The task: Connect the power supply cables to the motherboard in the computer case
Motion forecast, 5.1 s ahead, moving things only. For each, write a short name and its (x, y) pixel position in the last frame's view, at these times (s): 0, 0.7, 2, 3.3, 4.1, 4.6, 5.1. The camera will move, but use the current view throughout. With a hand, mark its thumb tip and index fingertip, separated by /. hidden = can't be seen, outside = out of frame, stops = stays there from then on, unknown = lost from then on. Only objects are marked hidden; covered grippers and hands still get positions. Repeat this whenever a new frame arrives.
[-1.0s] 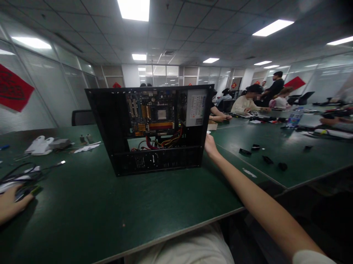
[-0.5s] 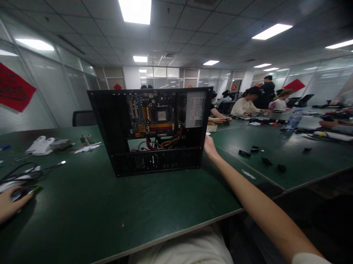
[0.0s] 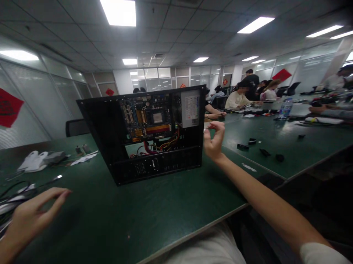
multicolored power supply cable bundle: (161, 144) (149, 145) (141, 134) (146, 139) (153, 136) (152, 147) (161, 149)
left hand: (68, 196)/(76, 192) (138, 152)/(142, 148) (134, 118)/(134, 116) (123, 149)/(122, 154) (117, 160)/(124, 159) (121, 155)/(125, 157) (123, 144)/(126, 143)
right hand: (204, 132)/(205, 126) (140, 157)/(145, 151) (150, 110)/(152, 115) (158, 119)/(161, 113) (184, 102)/(180, 96) (174, 123)/(166, 122) (169, 113)/(170, 115)

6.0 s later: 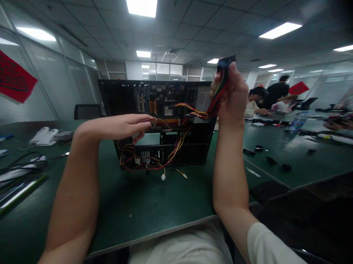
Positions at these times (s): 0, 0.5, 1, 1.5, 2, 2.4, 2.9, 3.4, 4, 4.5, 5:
multicolored power supply cable bundle: (174, 132) (165, 146) (156, 143) (161, 130) (161, 124) (161, 122) (156, 126) (145, 135) (158, 130) (179, 134) (180, 137)
right hand: (226, 64)/(218, 73) (156, 91)/(157, 92) (142, 110)/(150, 118) (229, 42)/(217, 77) (266, 41)/(237, 71) (252, 60)/(226, 82) (196, 129)/(178, 118) (155, 138)/(152, 126) (165, 133)/(179, 127) (239, 61)/(230, 81) (260, 53)/(243, 82)

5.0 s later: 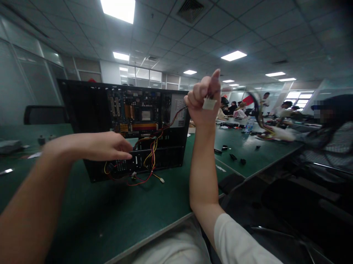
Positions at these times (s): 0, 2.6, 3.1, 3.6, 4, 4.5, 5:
multicolored power supply cable bundle: (156, 143) (134, 152) (137, 151) (135, 162) (140, 160) (131, 161) (129, 155)
right hand: (211, 75)/(204, 95) (144, 144)/(140, 145) (159, 146)/(154, 145) (150, 149)/(141, 147) (149, 146)/(142, 146) (146, 147)/(140, 148) (148, 151)/(150, 149)

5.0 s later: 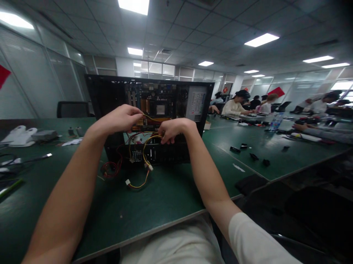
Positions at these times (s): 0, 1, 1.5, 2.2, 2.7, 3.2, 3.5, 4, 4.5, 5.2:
multicolored power supply cable bundle: (145, 147) (164, 147) (164, 147) (163, 147) (159, 154) (157, 159) (157, 161) (158, 156) (165, 144) (166, 143)
left hand: (144, 118)/(145, 121) (154, 153)/(158, 150) (161, 142)/(171, 124) (161, 141)/(159, 143) (122, 130)/(121, 133) (127, 135)/(130, 136) (132, 132)/(133, 134) (131, 130)/(130, 133) unknown
right hand: (162, 144)/(164, 142) (167, 105)/(166, 108) (164, 115)/(162, 114) (162, 121)/(161, 122) (142, 129)/(142, 132) (147, 135)/(144, 139) (150, 145)/(145, 144) (140, 124)/(152, 130) (156, 87)/(164, 108) (166, 111)/(172, 125)

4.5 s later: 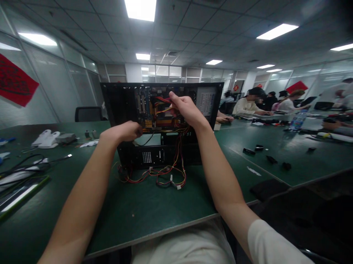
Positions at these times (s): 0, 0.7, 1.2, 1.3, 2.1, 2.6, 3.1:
right hand: (164, 89)/(172, 110) (175, 113)/(181, 127) (172, 118)/(182, 132) (169, 124)/(186, 134) (178, 109)/(177, 132) (174, 98)/(178, 129) (166, 104)/(172, 133)

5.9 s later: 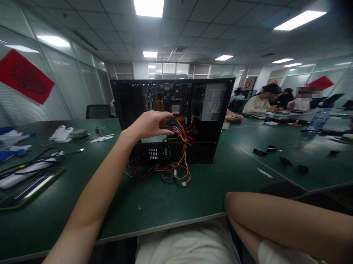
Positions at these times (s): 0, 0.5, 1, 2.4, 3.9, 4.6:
multicolored power supply cable bundle: (181, 147) (181, 147) (181, 146) (174, 149) (172, 148) (172, 147)
left hand: (172, 135)/(173, 119) (172, 134)/(174, 119) (171, 130)/(173, 115) (173, 129)/(171, 129) stops

